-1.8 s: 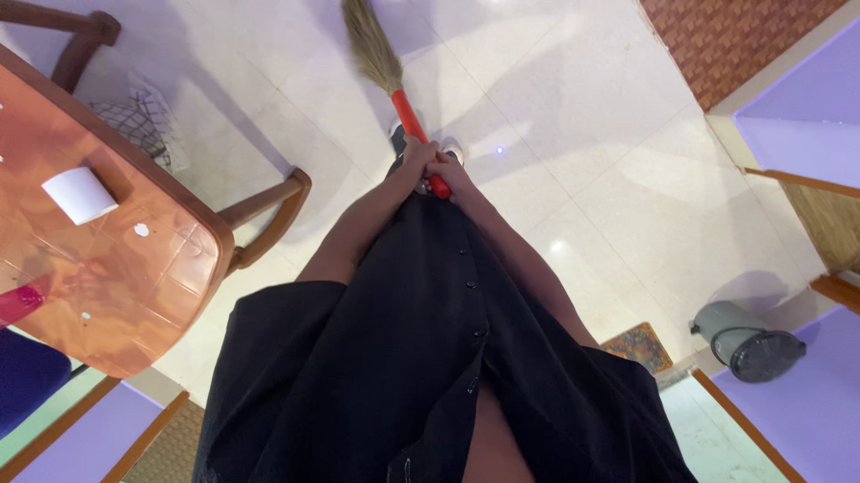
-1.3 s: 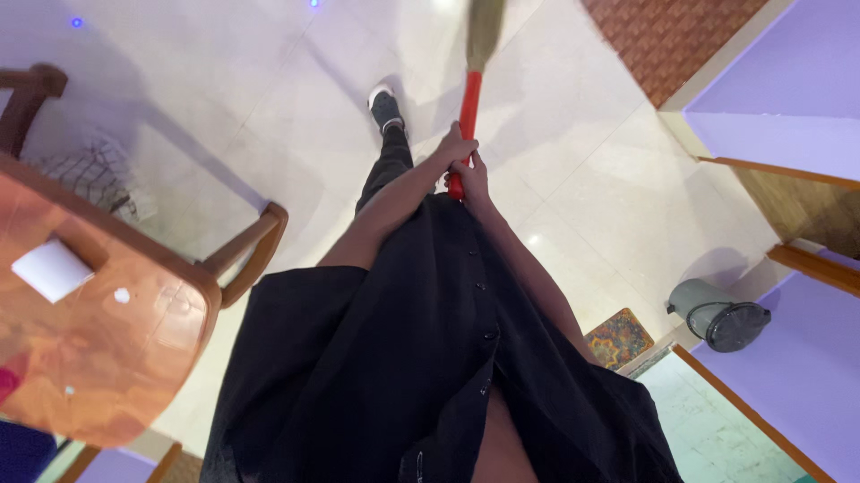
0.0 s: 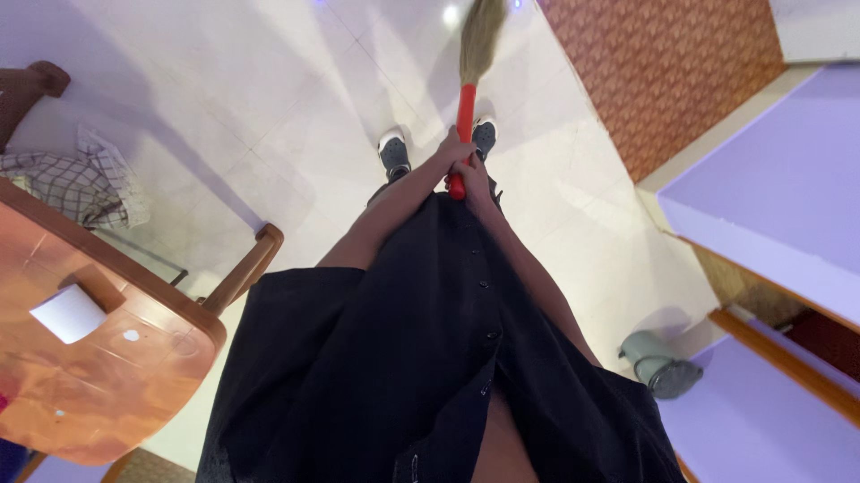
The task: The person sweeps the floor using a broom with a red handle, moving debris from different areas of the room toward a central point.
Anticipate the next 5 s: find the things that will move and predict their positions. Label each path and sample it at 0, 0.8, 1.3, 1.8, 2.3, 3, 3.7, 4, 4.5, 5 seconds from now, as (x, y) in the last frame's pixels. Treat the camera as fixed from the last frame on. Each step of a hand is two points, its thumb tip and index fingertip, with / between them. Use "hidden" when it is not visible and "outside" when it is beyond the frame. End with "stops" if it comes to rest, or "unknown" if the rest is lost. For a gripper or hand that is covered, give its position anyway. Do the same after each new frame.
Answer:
grass broom with red handle: (468, 87) (471, 15) (498, 15) outside outside outside outside outside outside outside
left hand: (478, 144)/(456, 123) (506, 78)/(477, 67) (531, 64)/(503, 64) (510, 43)/(470, 46) outside outside outside outside outside outside
right hand: (454, 168)/(455, 154) (513, 110)/(502, 85) (533, 88)/(521, 80) (535, 69)/(514, 52) outside outside outside outside outside outside

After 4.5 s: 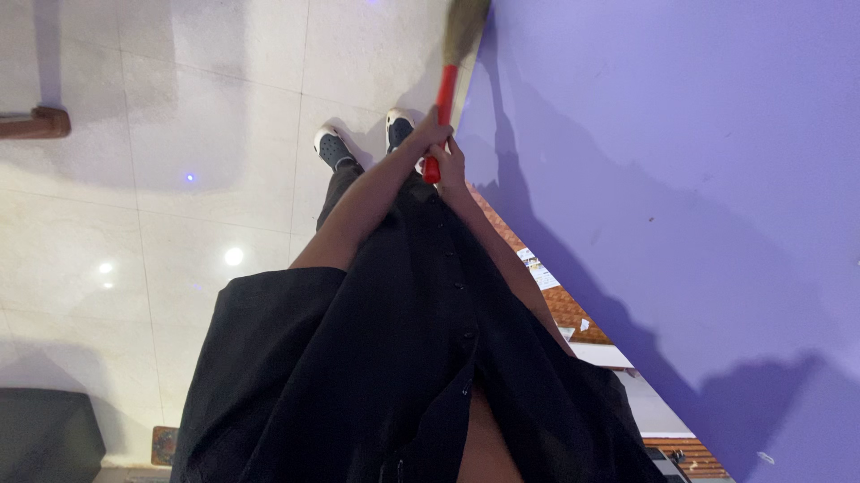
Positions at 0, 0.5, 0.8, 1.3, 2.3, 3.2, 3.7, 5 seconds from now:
grass broom with red handle: (450, 67) (347, 70) (384, 59) (373, 68) (240, 55) (295, 58) outside (133, 65)
left hand: (454, 128)/(441, 103) (398, 130)/(365, 116) (414, 132)/(388, 106) (393, 122)/(383, 106) (311, 97)/(297, 92) (345, 22)/(338, 51) outside (235, 60)/(217, 81)
right hand: (431, 147)/(433, 134) (400, 164)/(395, 136) (402, 164)/(411, 134) (369, 151)/(375, 131) (293, 137)/(292, 125) (356, 41)/(353, 47) outside (233, 95)/(211, 75)

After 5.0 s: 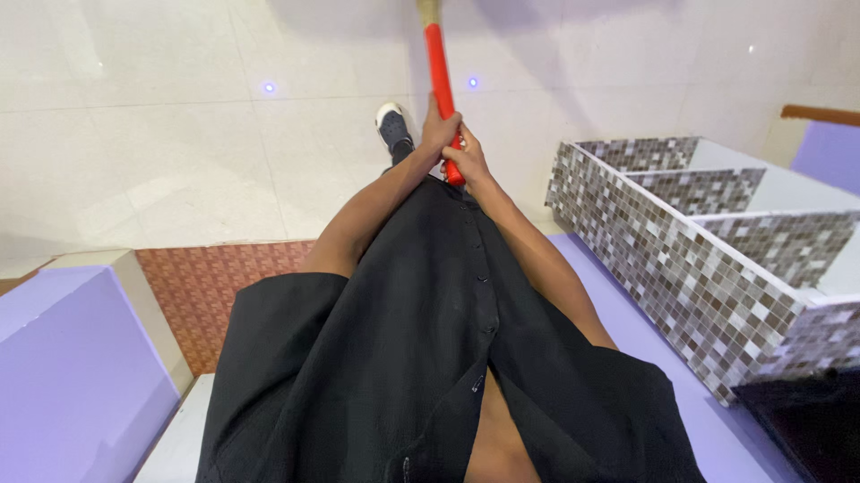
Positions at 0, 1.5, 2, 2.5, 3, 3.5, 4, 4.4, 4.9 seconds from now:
grass broom with red handle: (434, 32) outside outside outside outside outside outside outside outside
left hand: (456, 116)/(431, 90) (363, 49)/(334, 47) outside outside outside outside outside outside outside
right hand: (444, 151)/(449, 118) (360, 80)/(353, 67) outside outside outside outside outside outside outside

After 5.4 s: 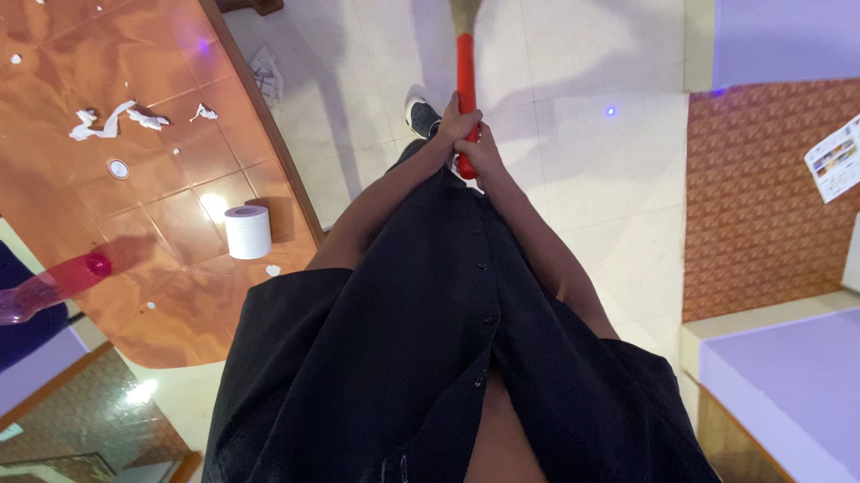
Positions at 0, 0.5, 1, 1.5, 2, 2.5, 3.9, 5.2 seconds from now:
grass broom with red handle: (465, 39) (489, 126) (353, 35) outside outside outside outside outside
left hand: (478, 112)/(465, 98) (480, 169)/(472, 161) (374, 83)/(368, 79) (391, 51)/(366, 26) (410, 29)/(402, 16) outside outside outside
right hand: (458, 146)/(470, 124) (451, 173)/(451, 168) (346, 103)/(345, 101) (359, 68)/(366, 46) (382, 52)/(384, 43) (421, 10)/outside outside outside

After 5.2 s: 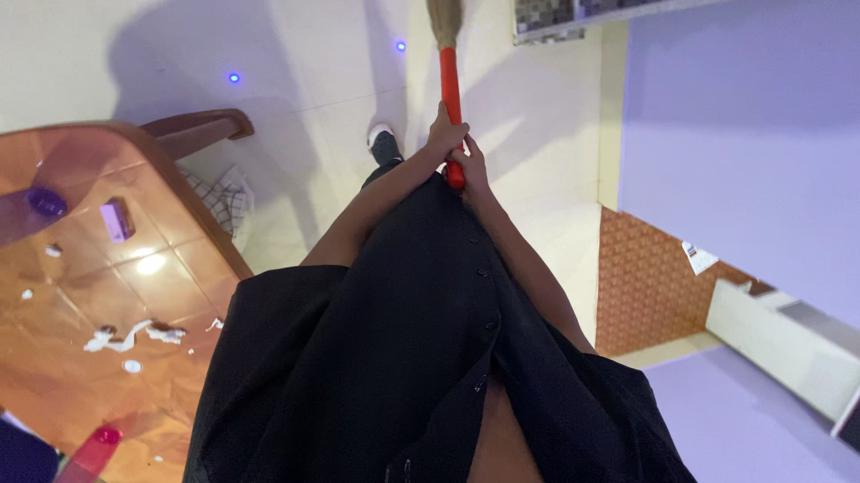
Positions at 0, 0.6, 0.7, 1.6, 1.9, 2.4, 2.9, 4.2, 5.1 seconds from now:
grass broom with red handle: (447, 52) (435, 80) (423, 71) (494, 25) (445, 41) outside outside outside outside
left hand: (464, 127)/(443, 100) (467, 131)/(446, 127) (464, 119)/(441, 116) (522, 75)/(493, 71) (493, 74)/(465, 79) (527, 6)/outside outside outside outside
right hand: (450, 156)/(458, 131) (465, 154)/(457, 141) (469, 145)/(458, 135) (516, 96)/(508, 94) (504, 96)/(491, 93) (514, 35)/(517, 14) outside outside outside

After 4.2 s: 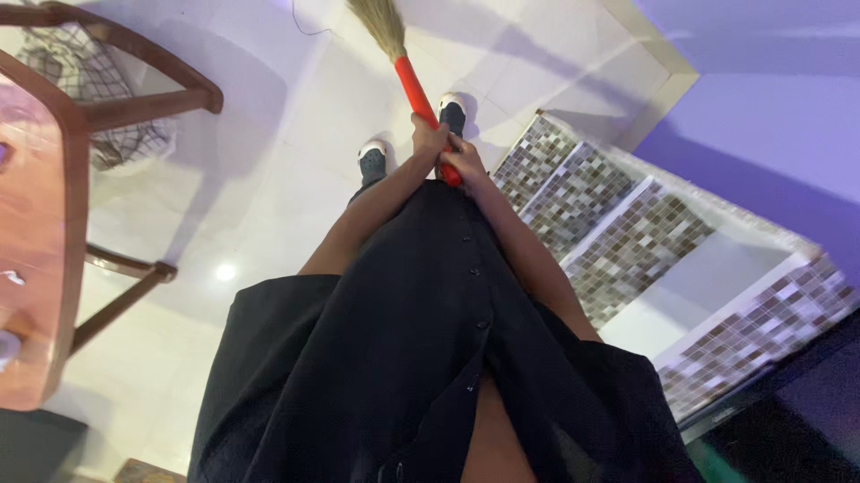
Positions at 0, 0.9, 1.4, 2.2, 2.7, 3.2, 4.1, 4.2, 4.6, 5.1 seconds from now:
grass broom with red handle: (402, 60) (435, 69) (363, 81) (372, 67) (315, 86) (341, 108) (324, 124) (327, 123) (286, 33) (231, 44)
left hand: (445, 125)/(421, 117) (469, 116)/(446, 112) (439, 109)/(412, 114) (429, 56)/(417, 74) (393, 58)/(377, 80) (384, 76)/(381, 102) (373, 64)/(371, 100) (370, 69)/(369, 109) (359, 31)/(345, 47) (313, 32)/(295, 58)
right hand: (441, 157)/(438, 135) (463, 142)/(458, 130) (457, 141)/(444, 111) (444, 84)/(435, 72) (414, 71)/(391, 65) (396, 84)/(393, 90) (385, 63)/(374, 71) (384, 69)/(376, 72) (368, 61)/(357, 35) (314, 49)/(307, 38)

